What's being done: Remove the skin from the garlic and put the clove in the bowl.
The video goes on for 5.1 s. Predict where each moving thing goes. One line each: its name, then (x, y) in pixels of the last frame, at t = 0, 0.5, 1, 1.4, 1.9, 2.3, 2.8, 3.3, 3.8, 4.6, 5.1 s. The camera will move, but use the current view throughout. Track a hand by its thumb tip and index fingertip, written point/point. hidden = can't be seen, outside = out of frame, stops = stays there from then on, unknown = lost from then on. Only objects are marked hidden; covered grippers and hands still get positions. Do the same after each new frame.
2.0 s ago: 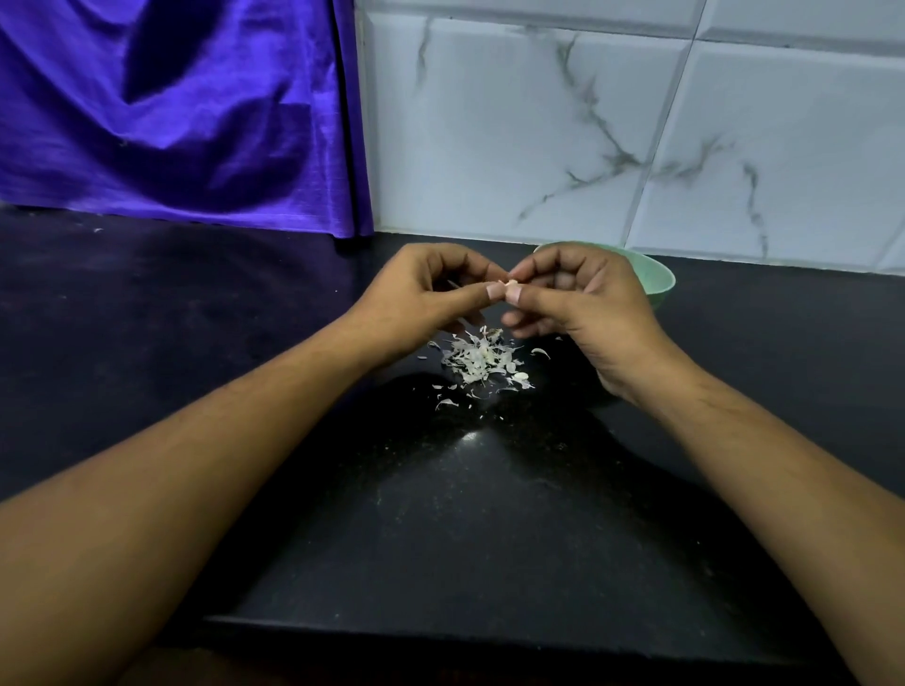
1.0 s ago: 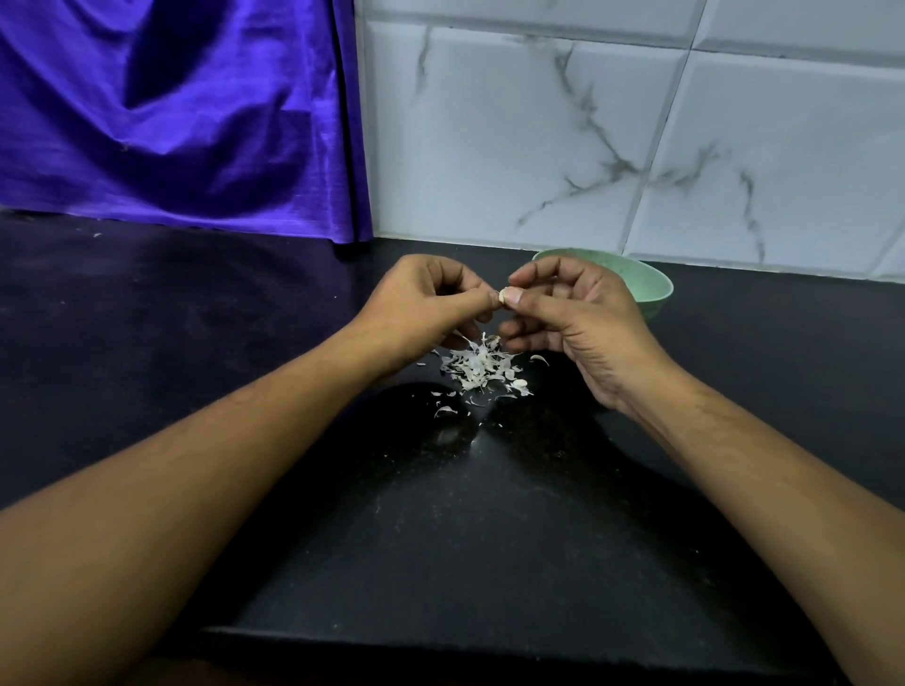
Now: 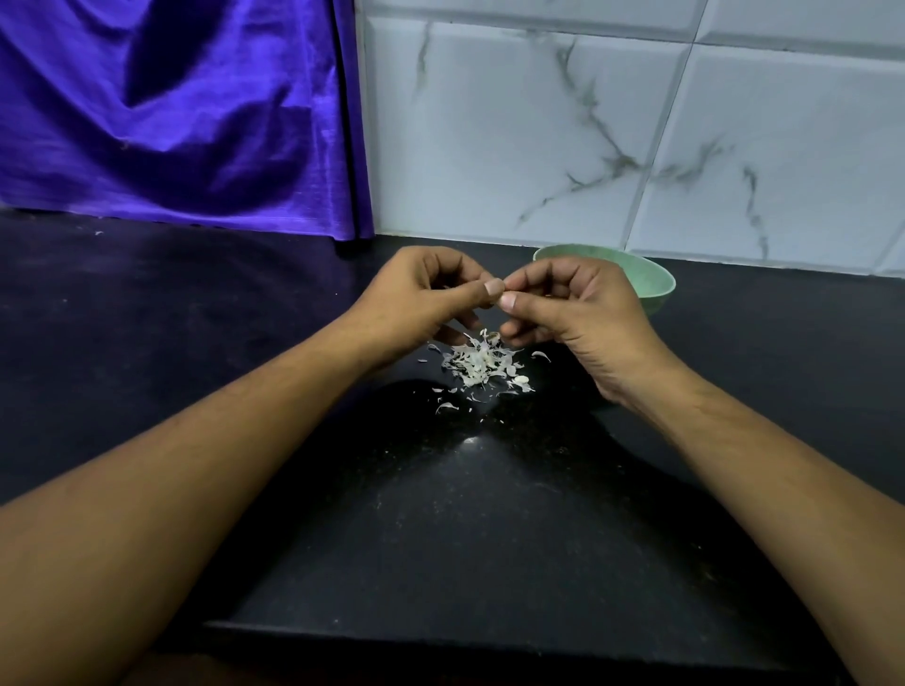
small garlic clove: (502, 293) (497, 300) (545, 247) (603, 234) hidden hidden hidden hidden hidden hidden hidden
small garlic clove: hidden hidden hidden hidden hidden hidden (493, 359) (496, 336) (499, 318) (495, 311) (509, 307)
unpeeled garlic piece: hidden hidden hidden hidden hidden hidden (486, 359) (489, 326) (486, 317) (478, 314) (485, 335)
left hand: (496, 287)/(491, 296) (491, 289)/(489, 304) (485, 256)/(464, 301) (480, 263)/(476, 292) (477, 271)/(472, 293) (489, 353)/(489, 343) (490, 350)/(488, 346) (485, 329)/(484, 323) (490, 321)/(483, 314) (492, 322)/(482, 326) (489, 347)/(476, 331)
right hand: (502, 304)/(506, 291) (501, 300)/(504, 294) (556, 245)/(547, 232) (609, 227)/(611, 232) (588, 240)/(582, 237) (507, 362)/(495, 353) (505, 362)/(504, 364) (496, 351)/(498, 331) (494, 325)/(499, 318) (495, 324)/(491, 316) (506, 319)/(512, 313)

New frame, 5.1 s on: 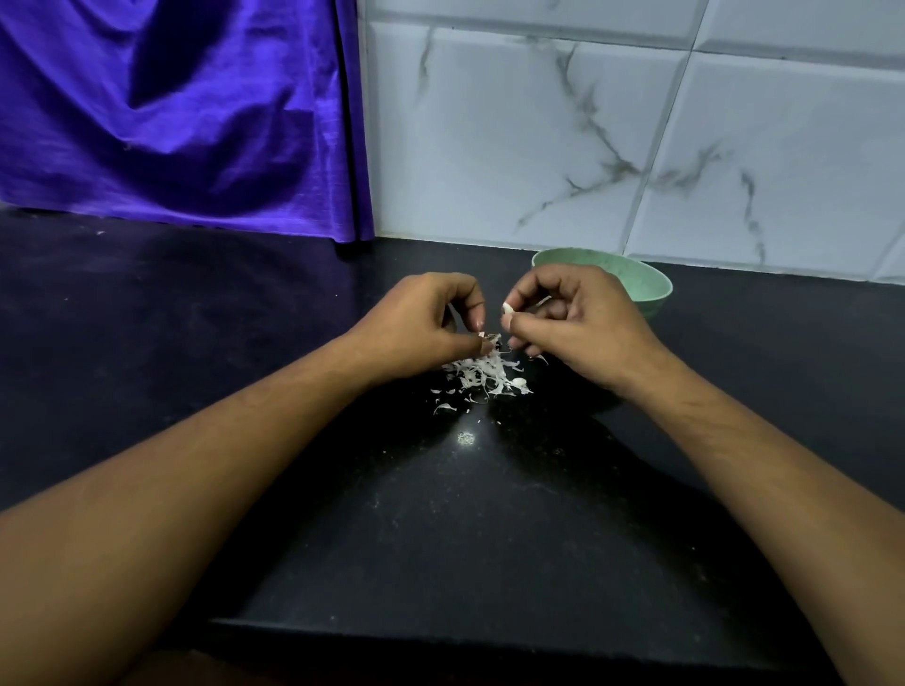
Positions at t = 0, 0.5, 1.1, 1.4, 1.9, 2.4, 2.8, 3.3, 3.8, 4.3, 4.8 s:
small garlic clove: (508, 310) (506, 302) (503, 294) (503, 292) (502, 298) (495, 302) (501, 284) (503, 287) (499, 291) (512, 279) (504, 289)
left hand: (488, 349)/(475, 333) (492, 299)/(489, 313) (491, 294)/(497, 299) (490, 297)/(496, 301) (490, 302)/(491, 309) (485, 310)/(489, 315) (491, 287)/(494, 294) (497, 295)/(493, 297) (487, 298)/(487, 303) (504, 293)/(500, 296) (490, 301)/(494, 307)
right hand: (505, 322)/(511, 316) (507, 310)/(502, 307) (509, 303)/(510, 290) (510, 302)/(508, 292) (507, 309)/(506, 301) (501, 312)/(498, 305) (506, 299)/(502, 284) (504, 296)/(506, 279) (497, 300)/(501, 289) (513, 285)/(519, 278) (504, 295)/(512, 288)

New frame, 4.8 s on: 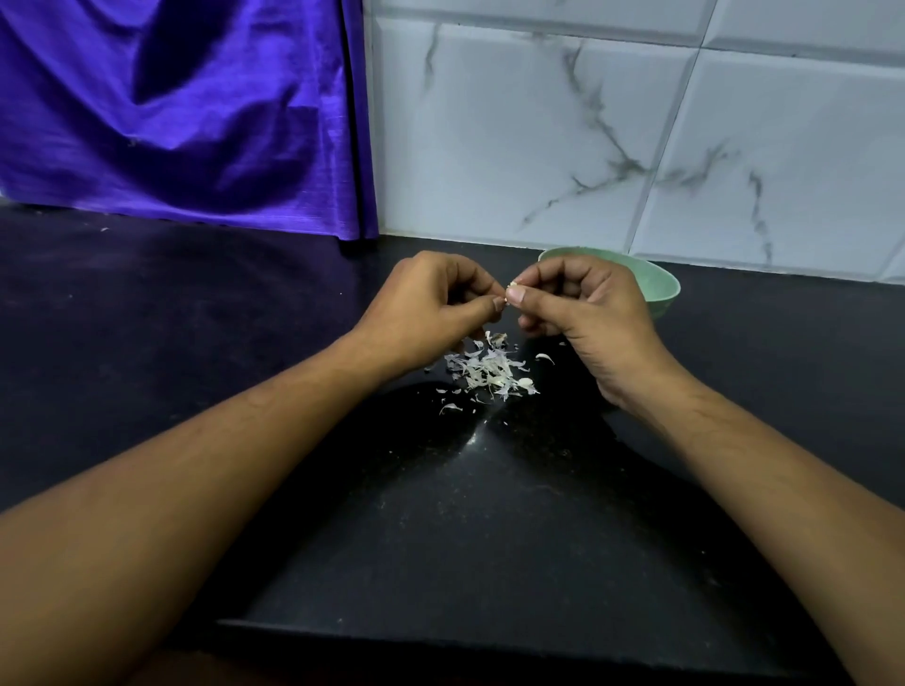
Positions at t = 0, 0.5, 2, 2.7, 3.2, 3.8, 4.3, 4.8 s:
small garlic clove: (511, 289) (510, 285) (506, 280) (529, 276) (517, 287) (508, 286) stops
right hand: (510, 294)/(519, 287) (511, 292)/(509, 281) (508, 290)/(504, 280) (531, 282)/(537, 276) (512, 299)/(517, 288) (510, 296)/(506, 283) stops

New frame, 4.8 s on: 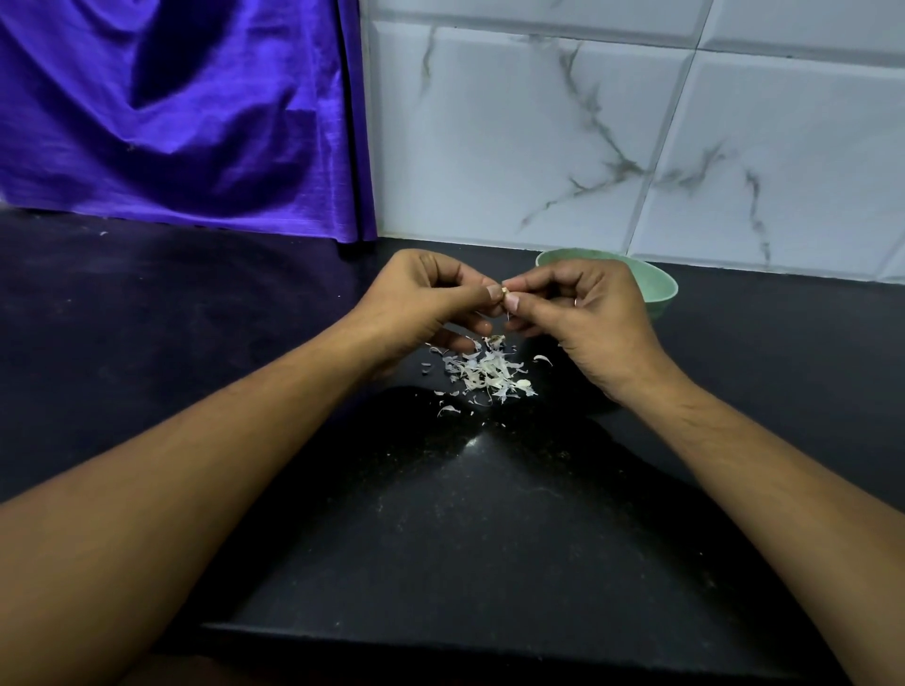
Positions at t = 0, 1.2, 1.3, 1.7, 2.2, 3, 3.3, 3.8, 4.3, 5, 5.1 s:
small garlic clove: (505, 291) (514, 276) (511, 282) (501, 295) (508, 304) (506, 291) (510, 303) (498, 278) (506, 280) (508, 290) (508, 290)
left hand: (496, 298)/(494, 305) (491, 285)/(488, 305) (495, 289)/(489, 300) (491, 283)/(489, 286) (500, 296)/(495, 294) (494, 288)/(502, 285) (503, 301)/(507, 299) (491, 277)/(495, 271) (498, 294)/(495, 280) (500, 289)/(494, 290) (499, 290)/(494, 292)
right hand: (507, 302)/(504, 291) (519, 281)/(510, 272) (517, 288)/(506, 277) (503, 309)/(504, 293) (510, 312)/(509, 314) (512, 303)/(508, 301) (519, 287)/(519, 289) (507, 306)/(519, 302) (512, 293)/(519, 279) (507, 300)/(514, 286) (506, 301)/(515, 287)

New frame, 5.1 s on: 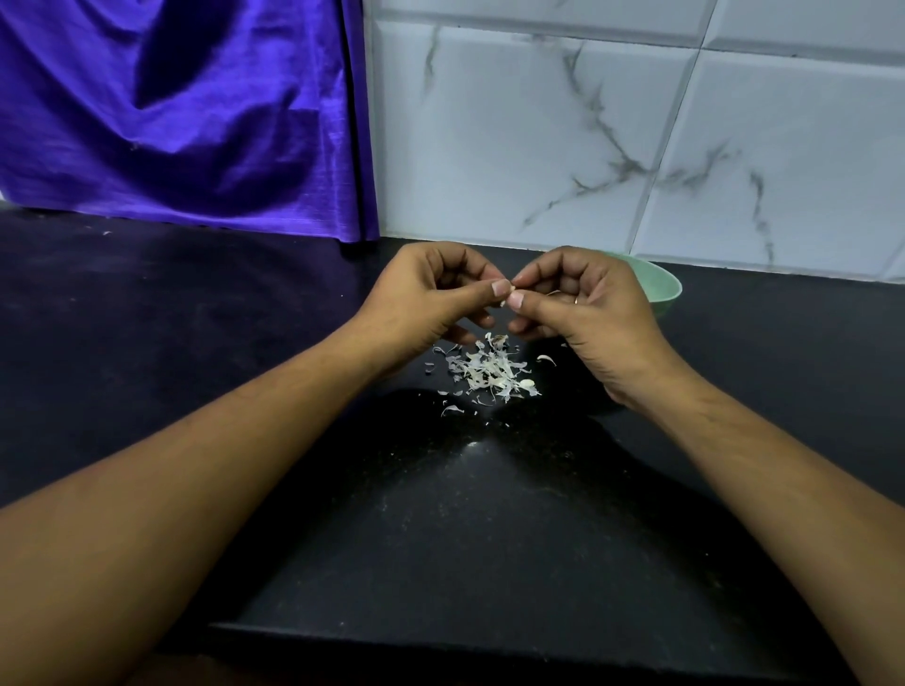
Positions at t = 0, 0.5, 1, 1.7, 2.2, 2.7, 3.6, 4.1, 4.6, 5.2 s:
small garlic clove: (512, 290) (515, 286) (520, 288) (526, 276) (511, 288) (509, 293) (504, 302) (503, 282) (514, 283) (511, 298)
left hand: (503, 290)/(498, 292) (499, 284)/(500, 295) (496, 290)/(501, 291) (496, 303)/(499, 297) (498, 292)/(494, 298) (495, 301)/(495, 299) (492, 306)/(493, 318) (494, 301)/(498, 308) (500, 293)/(490, 299) (504, 297)/(503, 305)
right hand: (510, 301)/(519, 287) (515, 294)/(520, 285) (526, 288)/(526, 278) (533, 276)/(539, 271) (513, 297)/(519, 285) (513, 301)/(522, 290) (508, 311)/(507, 301) (509, 296)/(506, 283) (519, 290)/(520, 280) (509, 311)/(509, 294)

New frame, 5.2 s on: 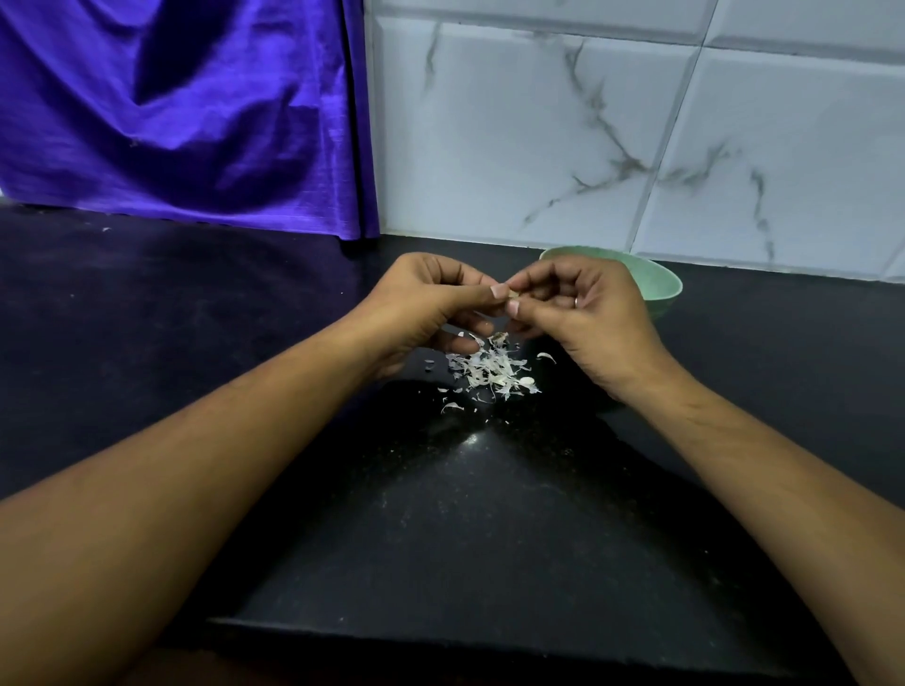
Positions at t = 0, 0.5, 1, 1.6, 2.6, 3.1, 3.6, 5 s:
small garlic clove: (512, 296) (507, 295) (503, 294) (524, 271) (509, 283) (506, 289) (511, 281) (526, 269)
right hand: (510, 308)/(510, 291) (511, 301)/(505, 288) (508, 307)/(503, 293) (527, 280)/(520, 268) (512, 296)/(511, 283) (507, 301)/(508, 290) (512, 293)/(513, 281) (528, 276)/(528, 266)

